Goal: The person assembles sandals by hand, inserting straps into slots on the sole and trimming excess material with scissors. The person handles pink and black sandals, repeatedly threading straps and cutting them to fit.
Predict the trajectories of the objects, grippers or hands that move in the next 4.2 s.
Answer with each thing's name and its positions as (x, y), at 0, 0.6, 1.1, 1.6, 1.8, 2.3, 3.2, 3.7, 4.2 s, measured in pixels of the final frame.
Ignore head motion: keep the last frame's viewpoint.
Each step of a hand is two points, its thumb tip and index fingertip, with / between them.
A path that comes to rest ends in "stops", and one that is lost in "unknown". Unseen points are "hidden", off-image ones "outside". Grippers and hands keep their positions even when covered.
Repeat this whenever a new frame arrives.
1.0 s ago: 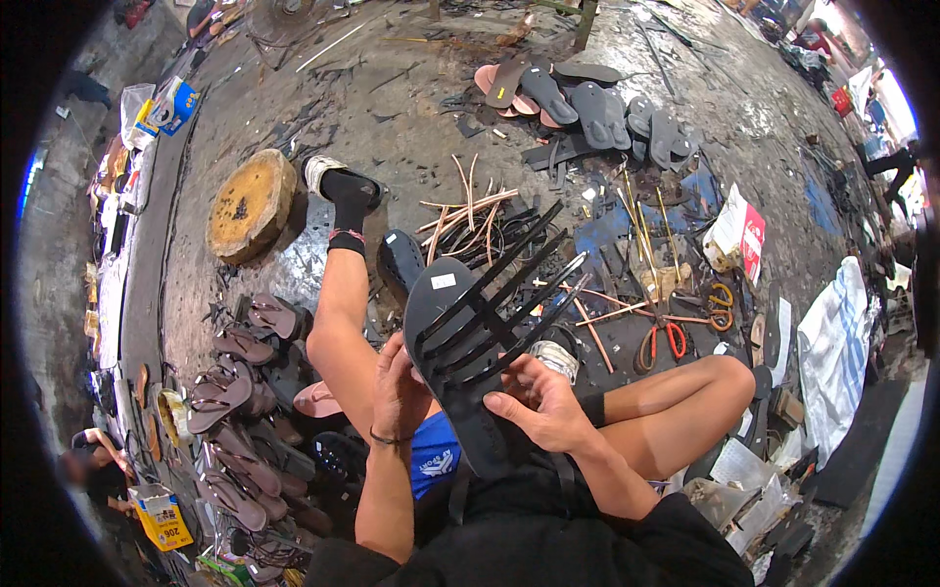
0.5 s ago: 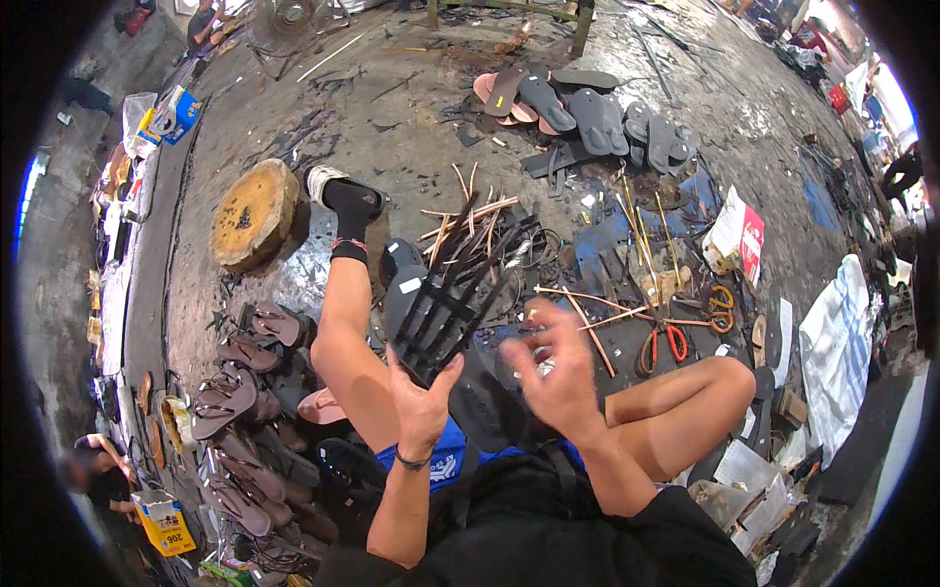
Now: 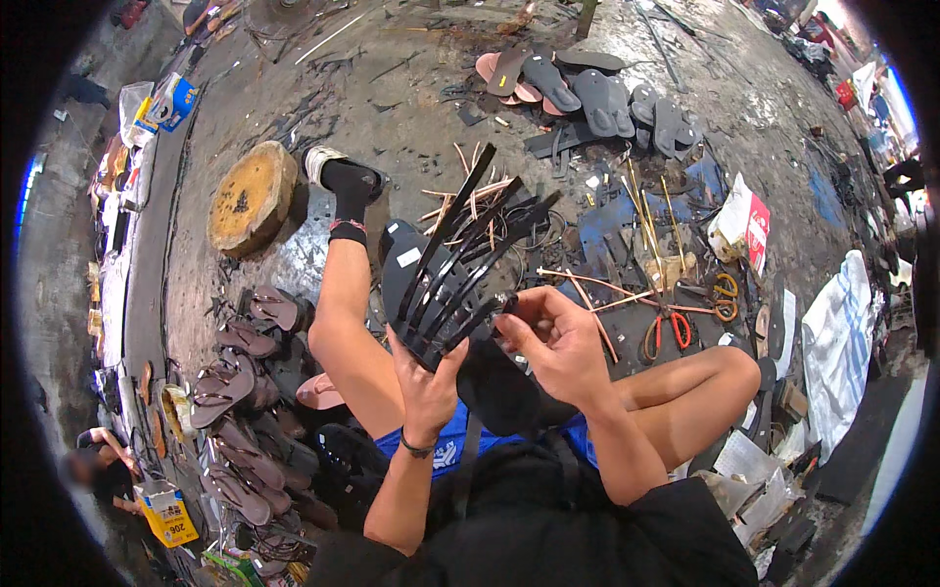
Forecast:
black sandal with long straps: (448, 329) (451, 327) (454, 332) (443, 335) (450, 337) (464, 330) (464, 347) (437, 338) (464, 365)
left hand: (461, 337)/(418, 306) (467, 351)/(446, 322) (461, 345)/(427, 310) (452, 351)/(407, 305) (460, 353)/(416, 305) (475, 361)/(443, 320) (474, 375)/(434, 334) (450, 374)/(420, 338) (469, 398)/(431, 369)
right hand: (500, 322)/(504, 310) (504, 348)/(505, 331) (495, 340)/(488, 315) (552, 290)/(577, 254) (545, 300)/(551, 269) (502, 322)/(507, 309) (497, 352)/(489, 335) (556, 307)/(570, 274) (509, 350)/(514, 335)

